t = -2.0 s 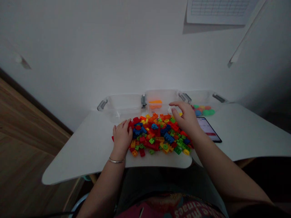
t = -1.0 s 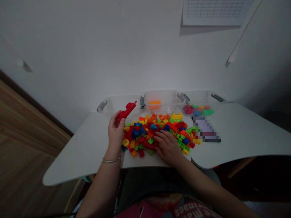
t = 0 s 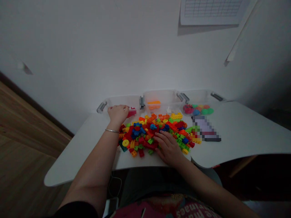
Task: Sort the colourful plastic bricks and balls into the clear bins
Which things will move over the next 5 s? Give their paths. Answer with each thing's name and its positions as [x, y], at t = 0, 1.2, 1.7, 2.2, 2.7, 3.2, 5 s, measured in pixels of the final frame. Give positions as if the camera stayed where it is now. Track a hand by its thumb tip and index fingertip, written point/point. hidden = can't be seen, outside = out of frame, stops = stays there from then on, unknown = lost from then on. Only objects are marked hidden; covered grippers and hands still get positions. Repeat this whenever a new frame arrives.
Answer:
orange toy car chassis: [153, 117] [153, 118] [146, 105] [128, 106] [134, 116] stops
left hand: [127, 108]/[128, 109] [149, 121]/[150, 119] [142, 108]/[143, 103] [127, 107]/[131, 105] [130, 107]/[133, 107] [129, 130]/[127, 126] unknown

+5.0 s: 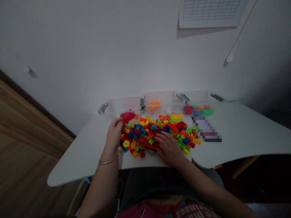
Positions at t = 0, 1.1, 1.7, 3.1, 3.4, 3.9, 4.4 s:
blue toy car chassis: [137, 131] [137, 131] [137, 131] [140, 125] [137, 124] [131, 111] [132, 109]

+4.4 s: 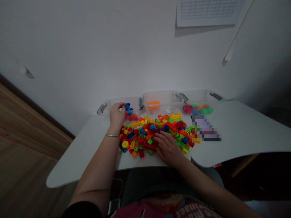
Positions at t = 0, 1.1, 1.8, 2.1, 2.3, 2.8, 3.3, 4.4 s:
blue toy car chassis: [128, 109] [129, 116] stops
long dark blue brick: hidden hidden [129, 134] [128, 134] [129, 134] [128, 134] [127, 129] [130, 120]
left hand: [124, 107]/[126, 105] [127, 130]/[127, 127] [127, 138]/[124, 136] [126, 138]/[125, 136] [127, 138]/[126, 135] [126, 136]/[125, 134] [122, 132]/[123, 128] [128, 110]/[131, 111]

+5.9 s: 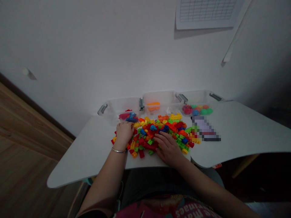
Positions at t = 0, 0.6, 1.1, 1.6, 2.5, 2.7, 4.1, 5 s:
long yellow brick: [137, 125] [136, 120] [128, 105] [134, 109] [133, 117] stops
left hand: [133, 127]/[133, 125] [131, 121]/[132, 122] [123, 107]/[123, 107] [130, 109]/[130, 109] [132, 135]/[131, 126] [131, 137]/[129, 127] [145, 138]/[146, 135] [144, 135]/[146, 132]

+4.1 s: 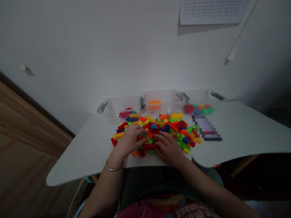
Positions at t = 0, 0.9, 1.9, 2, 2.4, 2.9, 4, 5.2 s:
long red brick: [149, 136] [151, 134] [132, 110] [134, 112] [131, 112] stops
flat orange plastic brick: [164, 116] [164, 116] [164, 116] [164, 116] [164, 116] [164, 116] [161, 116] [153, 124]
left hand: [147, 138]/[147, 135] [145, 134]/[147, 131] [127, 107]/[128, 106] [128, 107]/[129, 107] [134, 112]/[136, 109] [147, 124]/[150, 123] [143, 125]/[147, 123] [149, 126]/[151, 122]
right hand: [156, 147]/[155, 145] [159, 144]/[158, 144] [158, 147]/[156, 145] [158, 147]/[155, 145] [158, 146]/[155, 144] [164, 135]/[163, 129] [164, 117]/[165, 114] [158, 128]/[156, 122]

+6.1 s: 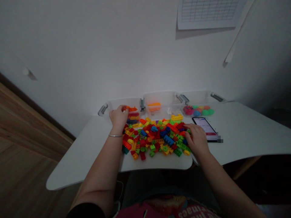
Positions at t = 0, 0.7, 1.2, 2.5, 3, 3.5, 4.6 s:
flat orange plastic brick: [130, 110] [125, 118] [125, 118] [125, 118] [125, 118] hidden hidden
red toy car chassis: [181, 127] [181, 127] [179, 127] [175, 126] [157, 132] [123, 108] [124, 115]
left hand: [127, 109]/[126, 108] [130, 112]/[132, 110] [156, 147]/[157, 136] [156, 146]/[157, 134] [153, 135]/[154, 129] [122, 113]/[120, 108] [124, 113]/[126, 109]
right hand: [185, 132]/[183, 127] [183, 132]/[182, 125] [180, 130]/[178, 125] [179, 125]/[179, 123] [166, 133]/[165, 130] [171, 134]/[165, 128] [171, 133]/[167, 130]

